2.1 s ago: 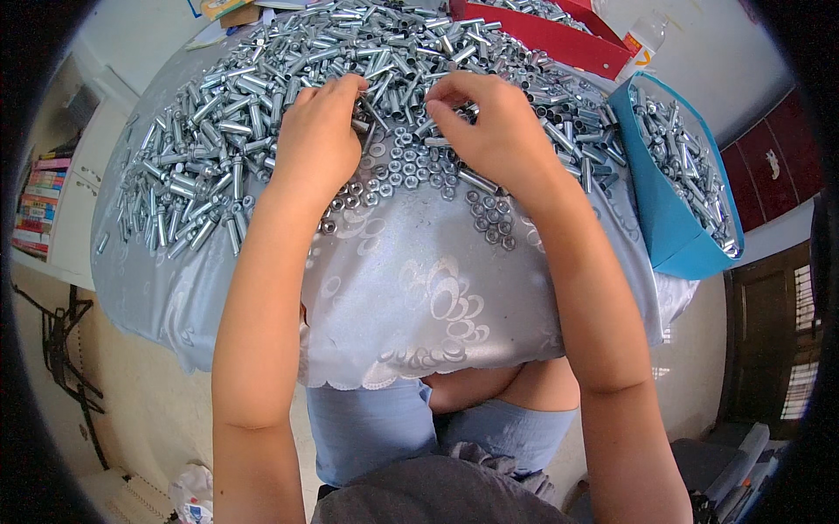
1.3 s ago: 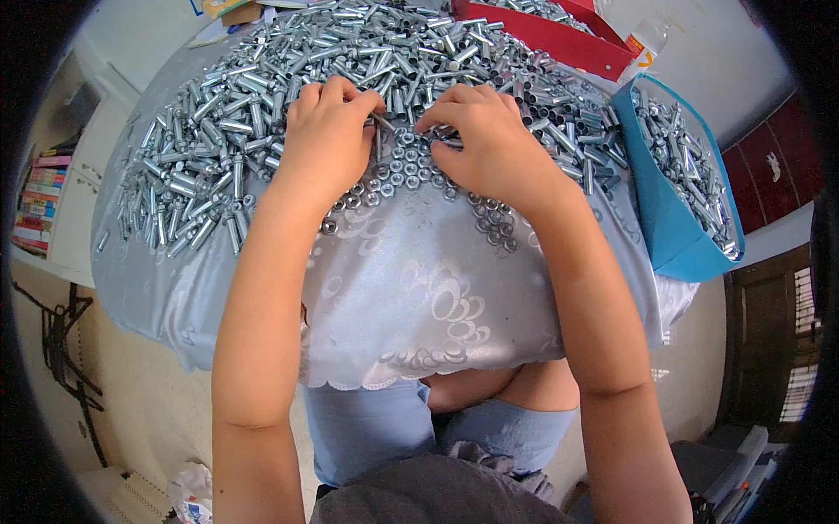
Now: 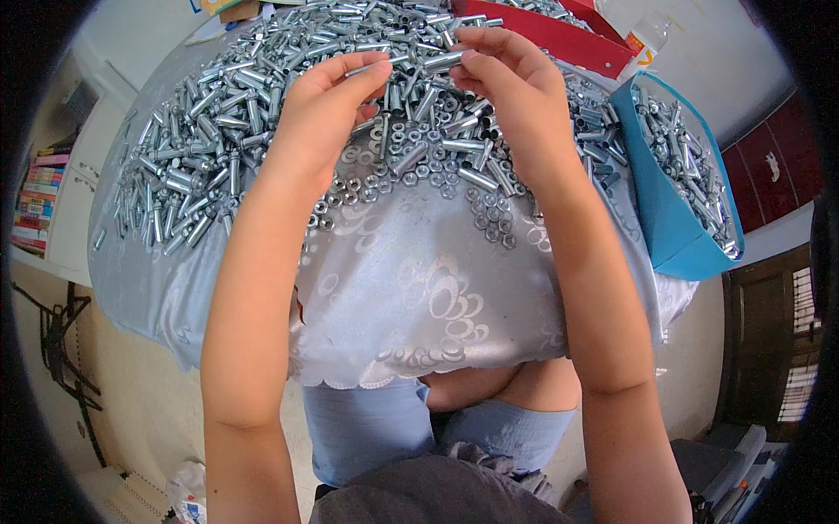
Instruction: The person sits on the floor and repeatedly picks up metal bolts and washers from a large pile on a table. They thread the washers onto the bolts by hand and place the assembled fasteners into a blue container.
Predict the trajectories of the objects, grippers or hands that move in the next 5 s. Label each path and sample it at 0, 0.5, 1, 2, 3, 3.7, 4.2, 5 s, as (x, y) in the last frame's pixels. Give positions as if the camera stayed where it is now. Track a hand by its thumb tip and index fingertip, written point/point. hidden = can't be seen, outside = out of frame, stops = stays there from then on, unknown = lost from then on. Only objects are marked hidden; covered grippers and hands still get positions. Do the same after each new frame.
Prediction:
silver threaded bolt: (381, 64) (379, 76) (373, 87) hidden (332, 59) (399, 82) stops
silver metal sleeve: (442, 60) (450, 64) (433, 67) hidden (330, 65) (395, 85) (392, 87) (386, 86)
left hand: (385, 67)/(385, 64) (385, 43)/(397, 59) (415, 64)/(413, 88) (408, 48)/(400, 89) (330, 43)/(348, 59) (396, 61)/(395, 89) (397, 66)/(394, 91) (396, 57)/(393, 85)
right hand: (469, 55)/(460, 36) (478, 57)/(464, 46) (459, 53)/(456, 45) (419, 76)/(418, 63) (389, 174)/(388, 167) (428, 64)/(413, 83) (429, 68)/(416, 79) (424, 72)/(410, 75)

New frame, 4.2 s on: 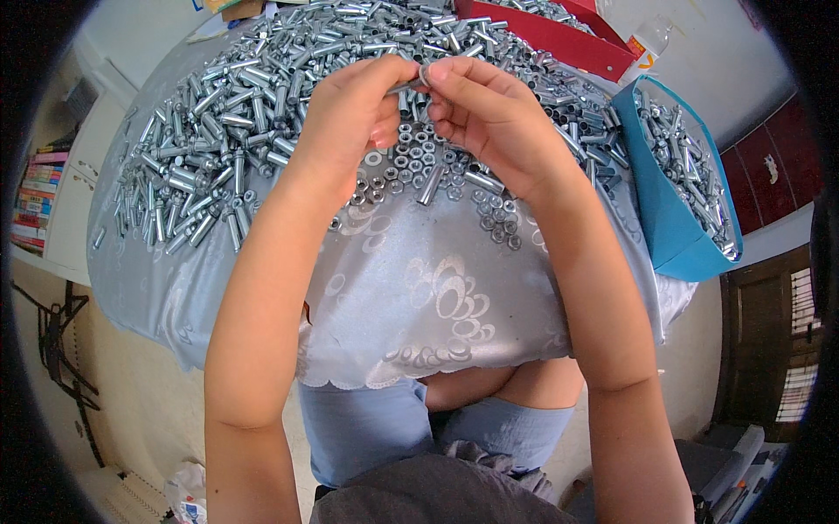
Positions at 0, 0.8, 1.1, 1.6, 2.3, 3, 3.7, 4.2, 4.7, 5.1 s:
silver threaded bolt: (408, 85) (403, 84) (400, 79) (401, 80) (334, 64) (291, 74) (311, 74) (322, 70) (322, 70) (334, 73)
silver metal sleeve: (401, 88) (396, 86) (395, 82) (395, 84) (332, 72) (292, 83) (311, 83) (322, 79) (322, 79) (334, 81)
flat silver washer: (425, 73) (420, 81) (414, 74) (380, 65) (338, 56) (289, 70) (311, 69) (321, 64) (321, 63) (334, 66)
left hand: (407, 67)/(403, 92) (406, 58)/(403, 86) (411, 49)/(394, 85) (410, 44)/(405, 78) (333, 41)/(350, 57) (286, 58)/(300, 67) (307, 57)/(321, 66) (317, 52)/(333, 62) (316, 51)/(332, 61) (330, 54)/(348, 64)
right hand: (439, 70)/(425, 80) (434, 74)/(420, 76) (428, 69)/(423, 67) (425, 72)/(419, 63) (417, 112)/(416, 104) (393, 154)/(389, 130) (404, 142)/(409, 125) (403, 139)/(408, 132) (402, 146)/(409, 138) (399, 146)/(405, 135)

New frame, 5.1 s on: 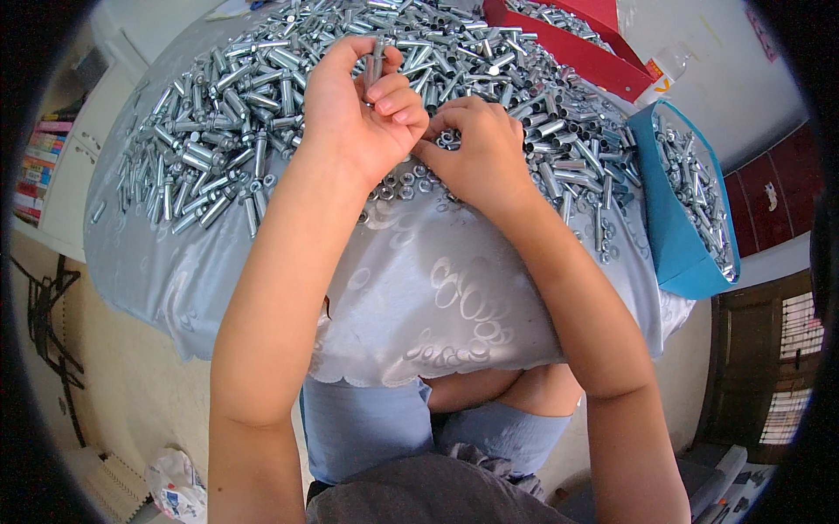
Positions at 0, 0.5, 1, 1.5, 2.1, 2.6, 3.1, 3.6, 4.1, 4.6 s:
silver threaded bolt: (375, 63) (397, 69) (450, 85) (451, 85) (445, 87) (442, 86) (412, 67) (391, 73) (396, 72) (430, 82)
silver metal sleeve: (374, 71) (392, 76) (443, 89) (443, 88) (439, 90) (436, 90) (406, 72) (387, 79) (390, 78) (424, 85)
flat silver washer: (376, 56) (401, 63) hidden hidden hidden hidden (419, 61) (400, 62) (405, 63) (438, 79)
small spring washer: hidden (433, 110) (469, 73) (465, 80) (463, 79) (443, 68) (424, 58) (403, 59) (408, 61) hidden
left hand: (372, 44)/(392, 56) (402, 48)/(413, 66) (455, 67)/(448, 89) (453, 66)/(445, 90) (457, 62)/(447, 89) (458, 53)/(469, 80) (421, 45)/(435, 63) (405, 49)/(417, 63) (407, 49)/(420, 66) (434, 59)/(428, 77)
right hand: (428, 144)/(434, 135) (447, 108)/(453, 103) (487, 74)/(472, 71) (481, 79)/(465, 81) (477, 78)/(467, 78) (475, 72)/(468, 73) (462, 93)/(462, 89) (436, 177)/(432, 162) (428, 178)/(432, 171) (456, 88)/(461, 76)

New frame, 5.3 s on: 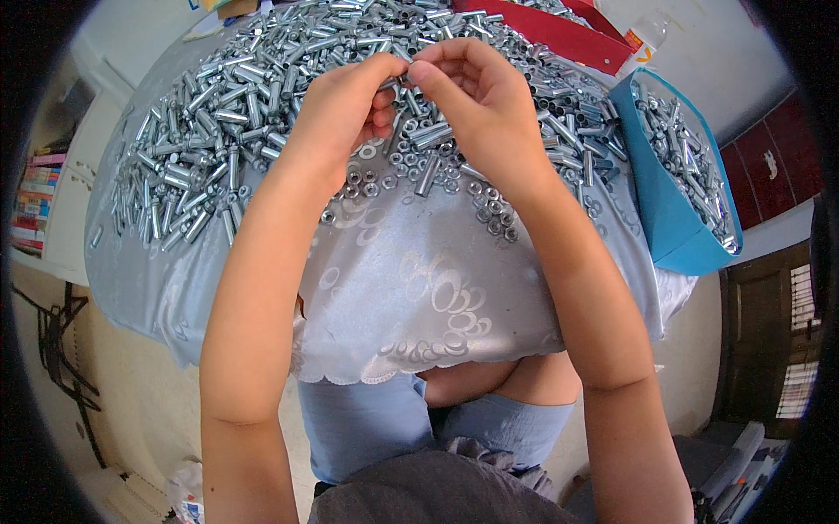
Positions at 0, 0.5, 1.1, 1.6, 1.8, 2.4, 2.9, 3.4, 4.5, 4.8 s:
silver hex nut: (409, 72) (409, 77) (410, 74) (408, 66) (412, 71) (413, 90) stops
left hand: (397, 61)/(392, 85) (396, 57)/(389, 85) (409, 48)/(407, 81) (402, 48)/(400, 75) (404, 53)/(397, 80) (392, 60)/(400, 76) stops
right hand: (417, 70)/(419, 66) (421, 73)/(415, 79) (425, 67)/(417, 74) (424, 71)/(419, 65) (418, 87)/(426, 70) (411, 96)/(427, 112) (419, 108)/(427, 75) (419, 106)/(428, 90) stops

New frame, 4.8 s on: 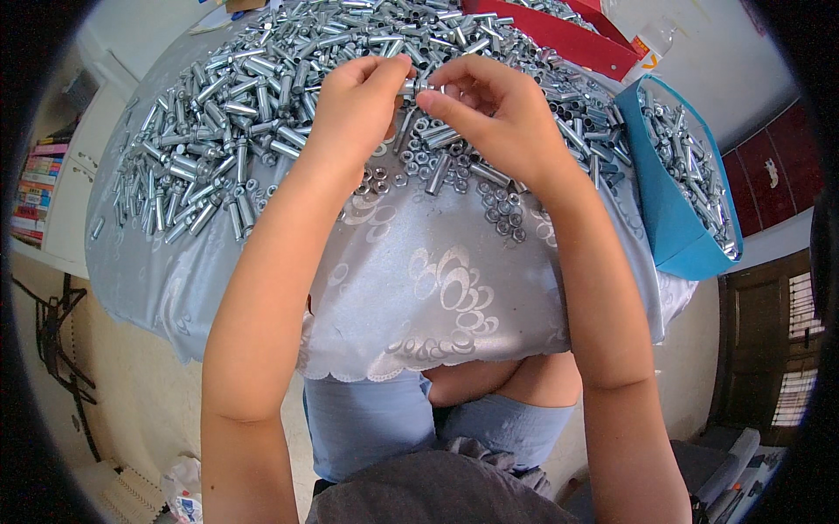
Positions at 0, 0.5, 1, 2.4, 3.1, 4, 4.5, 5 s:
silver metal sleeve: hidden hidden hidden hidden (449, 137) (449, 137) (431, 130) (413, 80)
silver threaded bolt: hidden hidden hidden hidden hidden hidden (445, 108) (452, 68)
silver metal sleeve: (438, 174) (438, 174) (438, 174) (438, 174) (438, 174) (438, 174) (437, 182) (425, 199)
left hand: (411, 57)/(413, 76) (413, 59)/(416, 77) (410, 59)/(416, 78) (493, 114)/(423, 151) (364, 13)/(410, 32) (440, 149)/(438, 121) (434, 142)/(430, 113) (430, 90)/(423, 76)
right hand: (428, 100)/(439, 92) (430, 102)/(445, 93) (429, 111)/(435, 97) (565, 19)/(542, 56) (569, 32)/(554, 55) (476, 87)/(458, 78) (462, 101)/(443, 85) (468, 75)/(469, 61)

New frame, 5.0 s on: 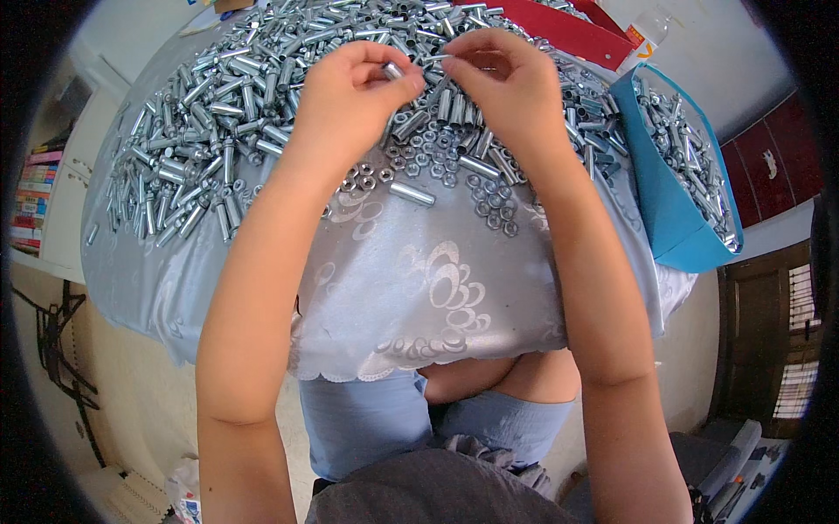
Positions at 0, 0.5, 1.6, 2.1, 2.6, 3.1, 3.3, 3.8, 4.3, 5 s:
silver metal sleeve: (395, 73) (404, 63) (437, 72) (417, 57) (395, 42) (395, 60) (401, 60) (400, 62) (302, 44) (301, 40)
silver threaded bolt: (437, 59) (439, 59) (458, 55) (439, 58) (419, 62) (397, 68) (412, 62) (410, 62) (313, 36) (315, 30)
left hand: (414, 83)/(406, 69) (392, 56)/(384, 51) (443, 76)/(438, 71) (436, 74)/(432, 66) (385, 35)/(397, 35) (387, 33)/(386, 40) (389, 32)/(390, 46) (395, 39)/(373, 85) (294, 34)/(285, 79) (296, 33)/(292, 80)
right hand: (453, 66)/(454, 52) (469, 46)/(470, 38) (491, 30)/(488, 24) (438, 48)/(429, 35) (418, 62)/(402, 76) (404, 85)/(400, 100) (427, 61)/(420, 87) (428, 55)/(423, 89) (388, 141)/(381, 132) (376, 149)/(371, 128)

